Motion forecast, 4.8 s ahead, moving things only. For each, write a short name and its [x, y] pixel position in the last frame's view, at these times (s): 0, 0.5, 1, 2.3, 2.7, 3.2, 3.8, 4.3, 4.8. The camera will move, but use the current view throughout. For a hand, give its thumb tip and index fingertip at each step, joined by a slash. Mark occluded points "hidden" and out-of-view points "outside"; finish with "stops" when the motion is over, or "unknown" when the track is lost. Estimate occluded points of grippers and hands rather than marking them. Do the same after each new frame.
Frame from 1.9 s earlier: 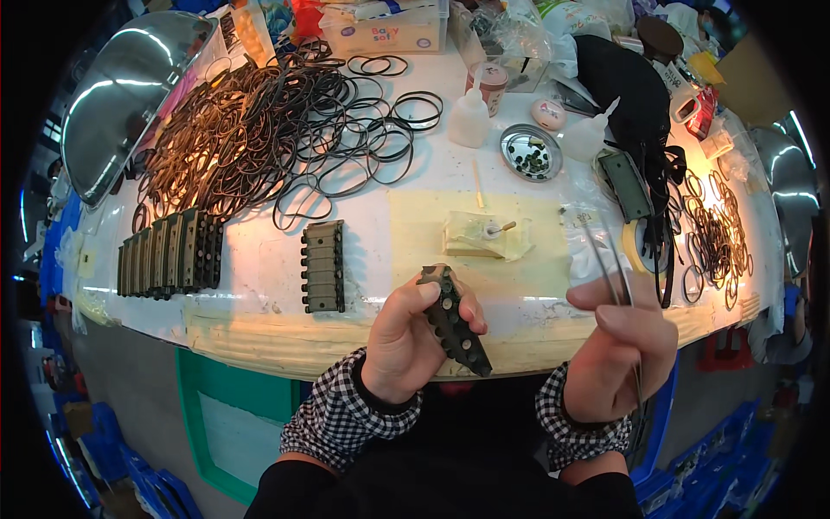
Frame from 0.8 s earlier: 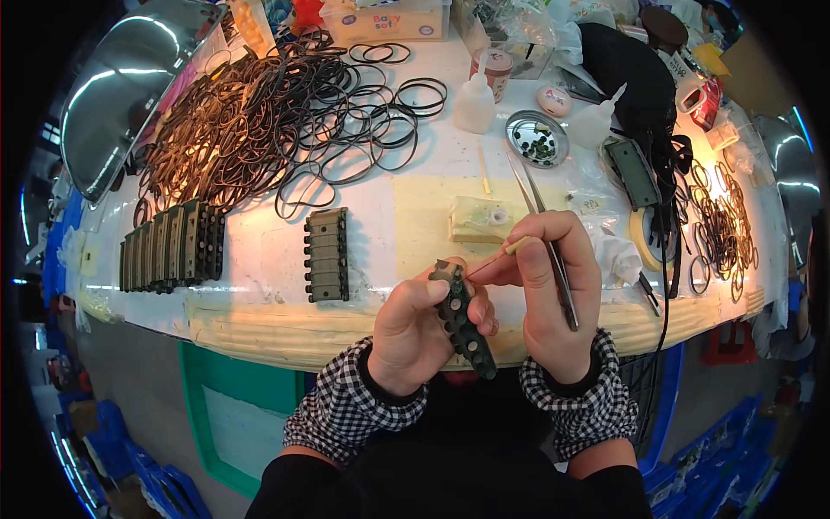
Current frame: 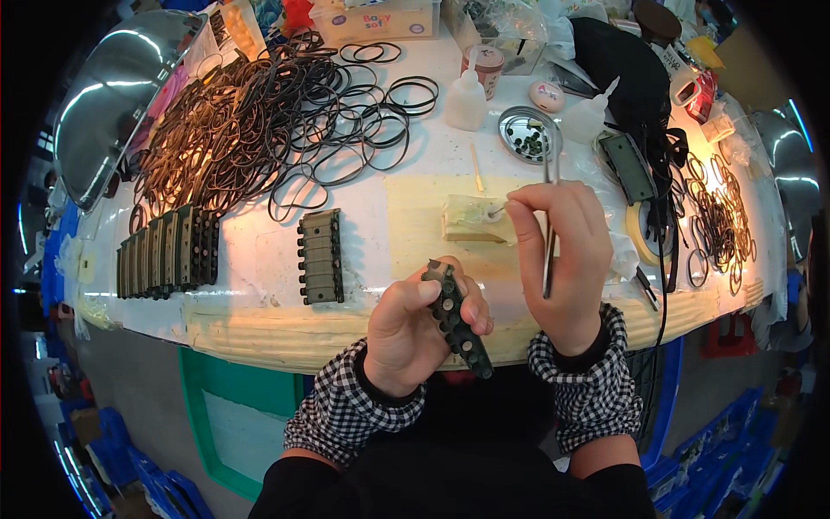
dark green toy tank chassis: [456, 319] [455, 320] [457, 320] [431, 278] [431, 279] [408, 270] [419, 295] [418, 296] [308, 280]
metal tweezers: [550, 221] [547, 255] [547, 253] [555, 248] [552, 251] [535, 210] [568, 236] [565, 240] [500, 261]
thin glue applicator needle: [501, 209] [490, 264] [491, 263] [489, 271] [487, 270] [498, 209] stops
left hand: [422, 279]/[460, 289] [421, 278]/[455, 282] [421, 281]/[447, 283] [462, 283]/[430, 260] [460, 283]/[431, 261] [425, 282]/[405, 247] [450, 310]/[417, 276] [451, 312]/[415, 279] [267, 274]/[275, 244]
right hand: [518, 210]/[521, 201] [515, 254]/[510, 246] [520, 249]/[512, 244] [513, 258]/[511, 249] [495, 261]/[501, 252] [507, 215]/[515, 204] [533, 218]/[539, 217] [530, 220]/[535, 219] [452, 265]/[453, 201]

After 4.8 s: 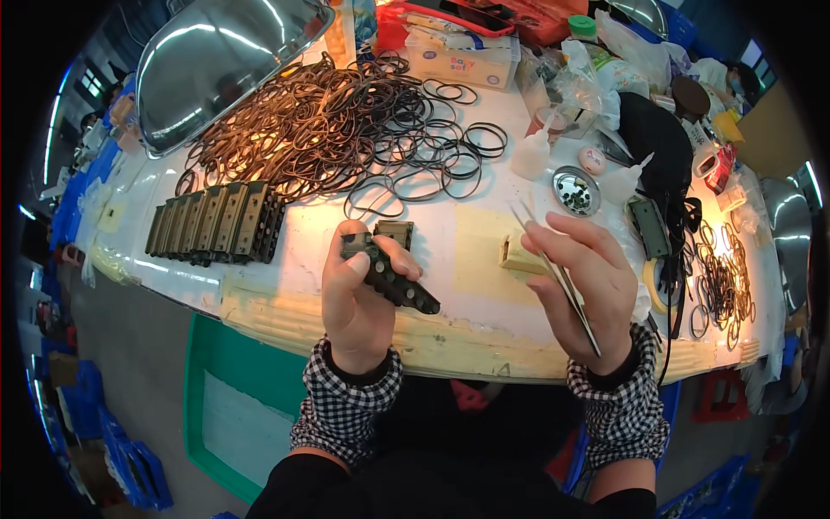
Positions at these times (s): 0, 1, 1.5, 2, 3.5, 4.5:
dark green toy tank chassis: [389, 274] [381, 280] [386, 278] [407, 346] [408, 364] [421, 357]
metal tweezers: [560, 279] [302, 90] [375, 100] [582, 176] [592, 330] [537, 365]
black rubber track loop: hidden hidden [352, 80] [467, 250] [481, 329] [477, 297]
left hand: [355, 259]/[363, 236] [355, 269]/[361, 246] [352, 265]/[362, 242] [352, 320]/[430, 274] [349, 343]/[402, 327] [356, 322]/[416, 290]
right hand: [523, 278]/[534, 229] [311, 95]/[311, 90] [365, 68]/[363, 59] [486, 218]/[468, 195] [523, 336]/[505, 305] [494, 355]/[492, 325]

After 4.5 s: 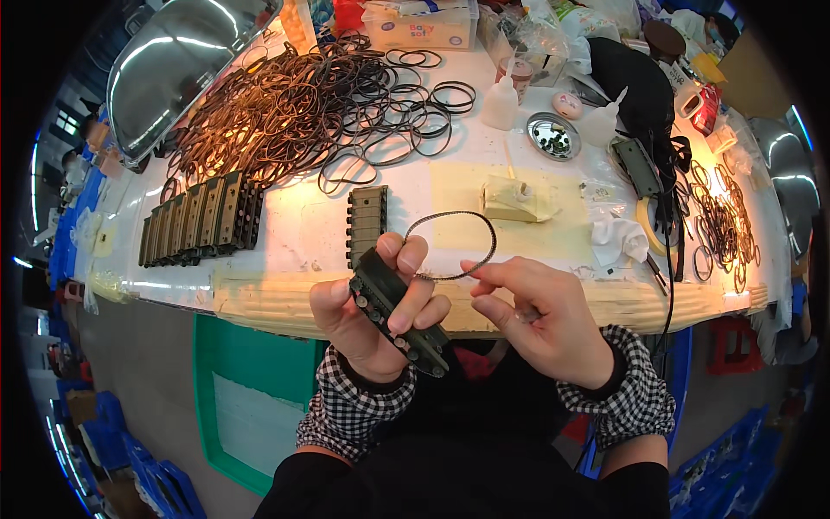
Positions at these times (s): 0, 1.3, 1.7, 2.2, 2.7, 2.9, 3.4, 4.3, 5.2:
dark green toy tank chassis: [397, 314] [450, 270] [456, 272] [460, 272] [460, 270] [460, 271] [461, 270] [461, 268] [471, 288]
metal tweezers: [528, 314] [575, 269] [543, 269] [550, 267] [550, 272] [550, 271] [552, 264] [542, 259] [536, 284]
black rubber track loop: [450, 245] [487, 239] [472, 233] [476, 239] [479, 242] [481, 243] [488, 240] [485, 236] [503, 263]
left hand: [327, 287]/[382, 244] [457, 279]/[434, 209] [481, 289]/[442, 205] [476, 289]/[446, 209] [476, 290]/[447, 211] [476, 293]/[447, 213] [478, 291]/[447, 219] [471, 285]/[444, 219] [474, 290]/[467, 219]
right hand: [480, 307]/[473, 276] [513, 257]/[501, 247] [477, 262]/[478, 259] [490, 257]/[491, 253] [490, 264]/[493, 260] [488, 260]/[491, 256] [491, 256]/[497, 258] [492, 254]/[500, 253] [510, 240]/[513, 224]

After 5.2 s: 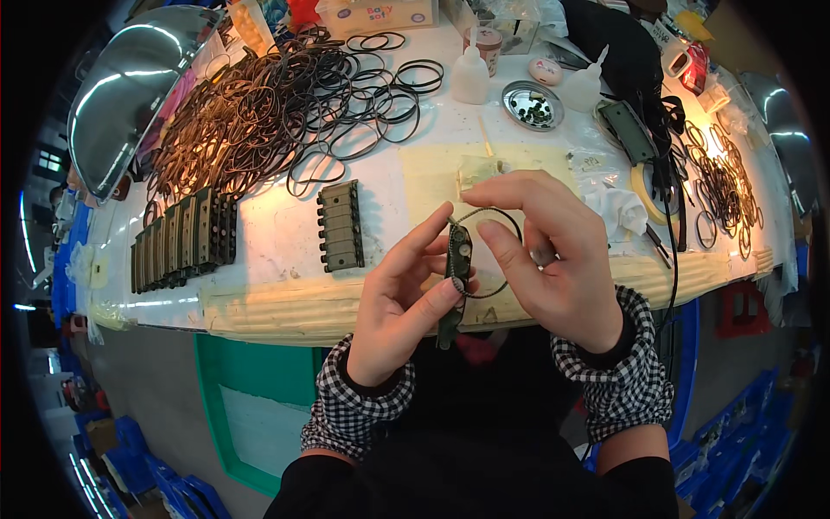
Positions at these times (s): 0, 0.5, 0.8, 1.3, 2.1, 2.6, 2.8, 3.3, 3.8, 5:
dark green toy tank chassis: [455, 282] [462, 296] [446, 268] [452, 273] [448, 289] [465, 273] [464, 276] [462, 273] [465, 274] [462, 260]
metal tweezers: [526, 274] [524, 288] [532, 303] [509, 303] [541, 285] [538, 290] [539, 299] [539, 298] [538, 305] [553, 273]
black rubber track loop: [486, 253] [484, 283] [469, 236] [472, 250] [473, 290] [484, 291] [483, 295] [480, 294] [480, 297] [482, 281]
left hand: [457, 284]/[444, 206] [463, 301]/[464, 226] [458, 280]/[426, 199] [453, 287]/[432, 206] [442, 263]/[463, 218] [460, 274]/[474, 223] [461, 277]/[475, 228] [457, 270]/[475, 227] [459, 272]/[470, 224] [461, 257]/[464, 213]
right hand: [491, 227]/[492, 210] [490, 241]/[486, 230] [480, 275]/[495, 259] [467, 293]/[483, 285] [482, 253]/[472, 230] [488, 253]/[484, 242] [489, 254]/[482, 246] [489, 261]/[485, 244] [487, 264]/[485, 250] [493, 253]/[482, 240]

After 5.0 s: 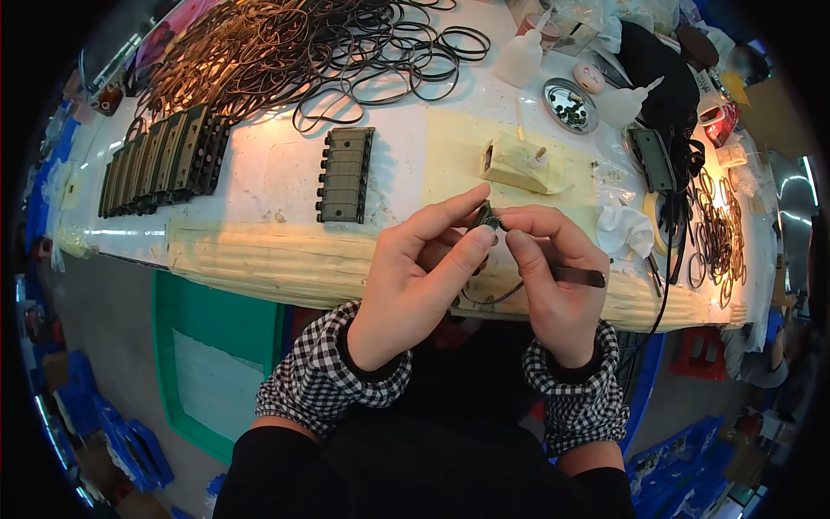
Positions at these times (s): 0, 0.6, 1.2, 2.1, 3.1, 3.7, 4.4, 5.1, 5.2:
dark green toy tank chassis: [477, 239] [469, 244] [469, 267] [442, 244] [445, 241] [445, 242] [443, 237] [444, 244] [444, 245]
metal tweezers: [568, 274] [552, 296] [552, 304] [496, 359] [470, 375] [465, 383] [463, 320] [513, 282] [510, 281]
black rubber track loop: [493, 266] [483, 263] [488, 272] [453, 248] [448, 245] stops
left hand: [478, 235]/[488, 191] [472, 235]/[481, 192] [469, 243]/[476, 203] [426, 194]/[439, 182] [437, 188]/[444, 174] [436, 190]/[442, 176] [432, 192]/[439, 175] stops
right hand: [510, 239]/[503, 223] [502, 240]/[500, 222] [500, 255]/[494, 231] [473, 307]/[470, 291] [467, 320]/[459, 303] [472, 325]/[454, 305] [445, 287]/[463, 278] [467, 275]/[473, 283] [466, 277]/[472, 284]

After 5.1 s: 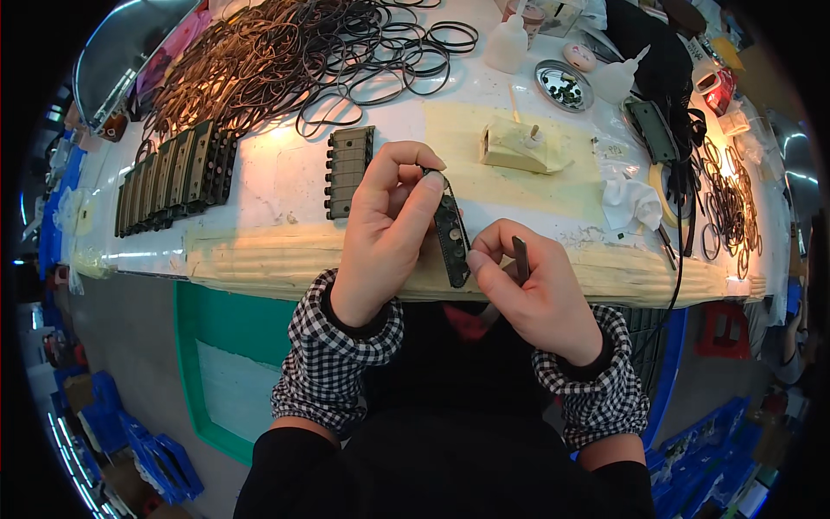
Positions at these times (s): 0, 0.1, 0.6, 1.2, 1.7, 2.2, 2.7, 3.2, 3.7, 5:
dark green toy tank chassis: [449, 230] [448, 230] [446, 230] [450, 234] [446, 231] [454, 247] [473, 277] [463, 240] [455, 244] [456, 229]
metal tweezers: [520, 262] [517, 261] [518, 271] [515, 296] [553, 301] [578, 247] [554, 236] [562, 241] [545, 249] [563, 259]
black rubber track loop: [451, 231] [451, 231] [449, 231] [452, 236] [449, 232] [456, 249] [475, 278] [463, 242] [461, 246] [461, 232]
left hand: [428, 180]/[436, 163] [428, 180]/[436, 163] [429, 181]/[440, 166] [434, 186]/[442, 168] [435, 187]/[443, 171] [444, 217]/[450, 188] [486, 250]/[461, 139] [479, 259]/[468, 213] [466, 257]/[470, 225] [470, 241]/[457, 217]
right hand: [474, 258]/[481, 267] [473, 260]/[480, 268] [461, 288]/[472, 282] [469, 286]/[481, 282] [565, 315]/[515, 265] [544, 233]/[532, 205] [510, 243]/[501, 213] [509, 245]/[512, 227] [497, 255]/[501, 229] [508, 258]/[508, 226]

